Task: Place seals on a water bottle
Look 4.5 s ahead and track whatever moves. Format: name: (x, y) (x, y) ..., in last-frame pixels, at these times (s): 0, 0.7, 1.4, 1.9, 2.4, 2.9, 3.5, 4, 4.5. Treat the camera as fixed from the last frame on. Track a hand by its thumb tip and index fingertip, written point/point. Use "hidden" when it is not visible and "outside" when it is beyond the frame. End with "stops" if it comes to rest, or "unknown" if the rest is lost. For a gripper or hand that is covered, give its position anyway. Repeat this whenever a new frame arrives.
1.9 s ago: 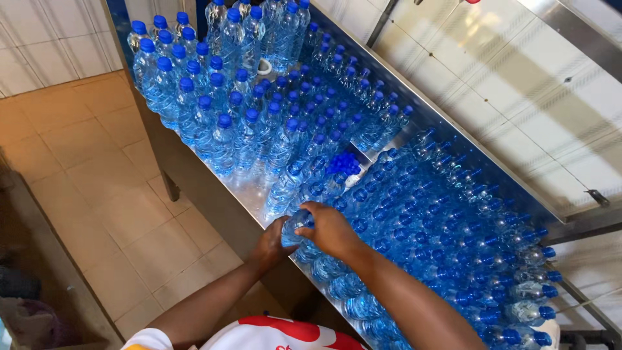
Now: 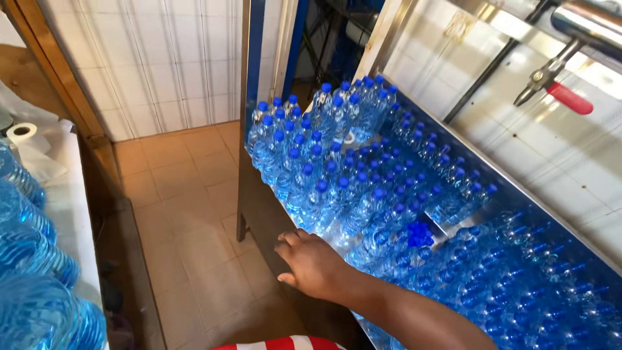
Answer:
bundle of clear plastic cap seals: hidden (270, 137) (289, 119) (290, 141) (294, 129) (296, 137) (305, 127) (309, 137) (315, 135)
left hand: (52, 67)/(68, 83) (285, 137)/(289, 131) (295, 114)/(297, 114) (295, 141)/(300, 137) (297, 125)/(305, 128) (303, 128)/(312, 137) (308, 124)/(316, 126) (314, 134)/(321, 138) (318, 130)/(325, 127)
right hand: (282, 278)/(281, 249) (278, 147)/(281, 138) (300, 122)/(304, 125) (290, 139)/(296, 139) (301, 122)/(301, 120) (327, 141)/(330, 139) (312, 155)/(319, 139) (310, 131)/(314, 132) (327, 134)/(324, 130)

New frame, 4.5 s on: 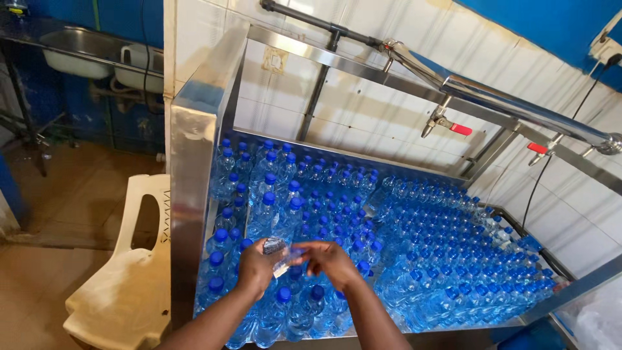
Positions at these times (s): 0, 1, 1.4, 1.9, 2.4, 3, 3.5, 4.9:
bundle of clear plastic cap seals: (278, 255) (254, 250) (266, 256) (260, 258) (244, 258) (246, 260) (251, 272) (250, 279)
left hand: (287, 249)/(270, 235) (262, 240)/(255, 237) (277, 247)/(273, 244) (274, 250)/(261, 243) (255, 247)/(254, 247) (253, 256)/(254, 250) (263, 269)/(256, 259) (262, 270)/(259, 266)
right hand: (308, 247)/(294, 245) (289, 264)/(292, 241) (273, 253)/(279, 248) (277, 266)/(271, 264) (274, 241)/(273, 240) (272, 249)/(270, 236) (263, 264)/(266, 268) (262, 276)/(271, 270)

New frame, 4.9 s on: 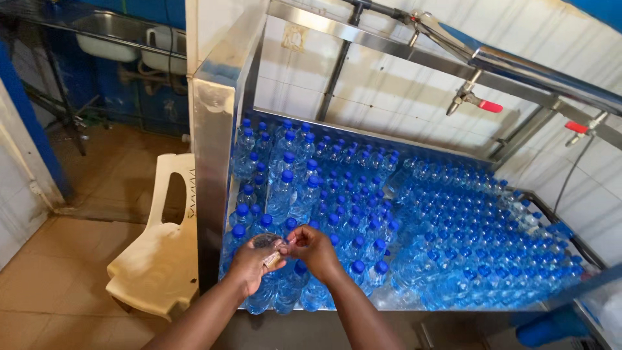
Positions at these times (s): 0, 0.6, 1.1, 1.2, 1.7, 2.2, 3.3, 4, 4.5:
bundle of clear plastic cap seals: (269, 250) (281, 260) (276, 270) (277, 267) (275, 266) (259, 283) (243, 282) (240, 274) (161, 240)
left hand: (280, 242)/(278, 238) (294, 262)/(293, 255) (292, 269)/(290, 269) (292, 265)/(289, 263) (286, 269)/(285, 257) (270, 289)/(268, 277) (252, 279)/(251, 272) (252, 271)/(246, 264) (180, 234)/(167, 230)
right hand: (280, 247)/(289, 242) (300, 262)/(301, 258) (311, 264)/(313, 261) (309, 259)/(313, 253) (289, 270)/(296, 261) (279, 281)/(279, 275) (297, 282)/(268, 262) (257, 273)/(255, 269) (249, 253)/(249, 250)

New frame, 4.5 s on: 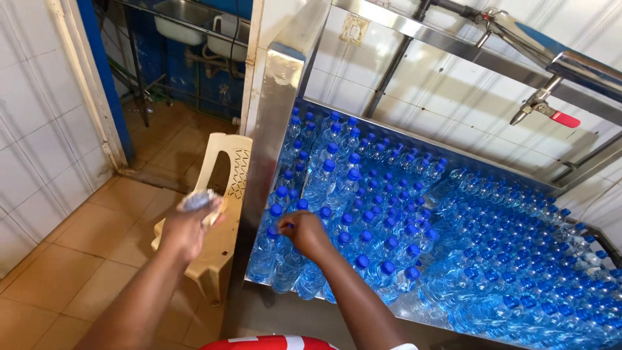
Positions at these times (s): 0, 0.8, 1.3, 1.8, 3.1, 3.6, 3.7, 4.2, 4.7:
bundle of clear plastic cap seals: (201, 205) (272, 197) (284, 199) (246, 189) (249, 180) stops
left hand: (218, 202)/(207, 197) (264, 177)/(270, 175) (269, 185)/(284, 192) (252, 197)/(256, 193) (265, 185)/(258, 175) (261, 185)/(253, 176) (262, 186)/(254, 177) (268, 180)/(256, 168) (269, 185)/(261, 175)
right hand: (277, 233)/(277, 230) (284, 201)/(292, 187) (296, 192)/(293, 189) (286, 213)/(281, 207) (278, 220)/(276, 211) (285, 219)/(284, 201) (281, 220)/(281, 202) (300, 201)/(295, 196) (287, 209)/(294, 204)

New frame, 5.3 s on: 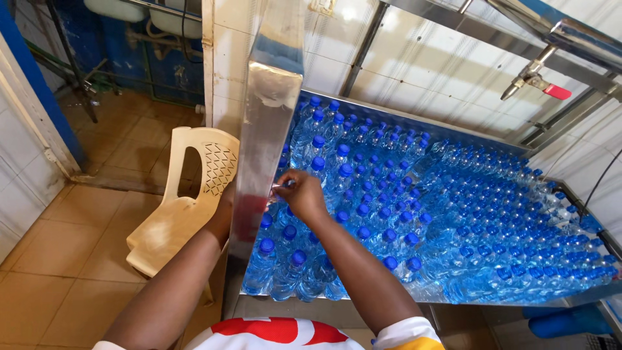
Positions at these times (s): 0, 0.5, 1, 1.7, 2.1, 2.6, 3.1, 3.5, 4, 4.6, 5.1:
bundle of clear plastic cap seals: hidden hidden hidden (257, 195) (267, 191) (273, 189) (272, 196) hidden hidden hidden hidden
left hand: (243, 217)/(262, 193) (247, 199)/(267, 203) (263, 169)/(283, 179) (273, 184)/(270, 184) (270, 178)/(274, 175) (260, 179)/(272, 171) (263, 172)/(280, 175) (261, 172)/(276, 178) (250, 179)/(261, 186) (249, 178)/(252, 181) (219, 209)/(221, 211)
right hand: (275, 189)/(277, 185) (284, 192)/(276, 197) (291, 226)/(287, 219) (269, 203)/(280, 186) (276, 187)/(277, 179) (283, 181)/(283, 176) (278, 187)/(285, 180) (267, 193)/(267, 183) (264, 186)/(270, 178) (267, 185)/(265, 183) (270, 180)/(264, 176)

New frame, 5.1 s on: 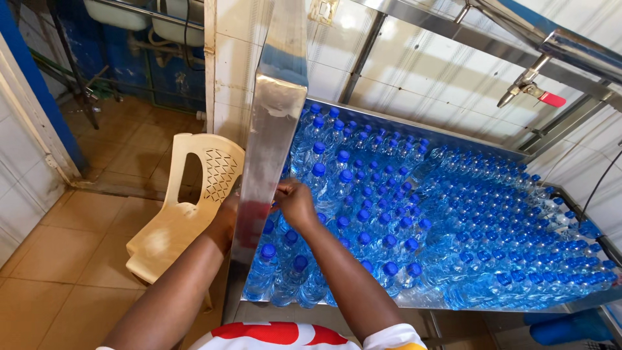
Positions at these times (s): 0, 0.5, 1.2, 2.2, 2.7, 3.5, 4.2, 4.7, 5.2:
bundle of clear plastic cap seals: hidden hidden hidden hidden (235, 184) (173, 185) (146, 140) (208, 129) (254, 164)
left hand: (218, 220)/(219, 223) (203, 251)/(203, 252) (255, 191)/(255, 187) (258, 191)/(277, 197) (249, 199)/(261, 195) (178, 173)/(188, 171) (156, 122)/(171, 130) (213, 119)/(224, 129) (255, 170)/(255, 171)
right hand: (269, 190)/(263, 186) (278, 187)/(277, 185) (282, 184)/(279, 180) (298, 216)/(295, 211) (295, 213)/(285, 201) (169, 191)/(172, 186) (153, 138)/(154, 131) (225, 140)/(228, 136) (260, 169)/(263, 173)

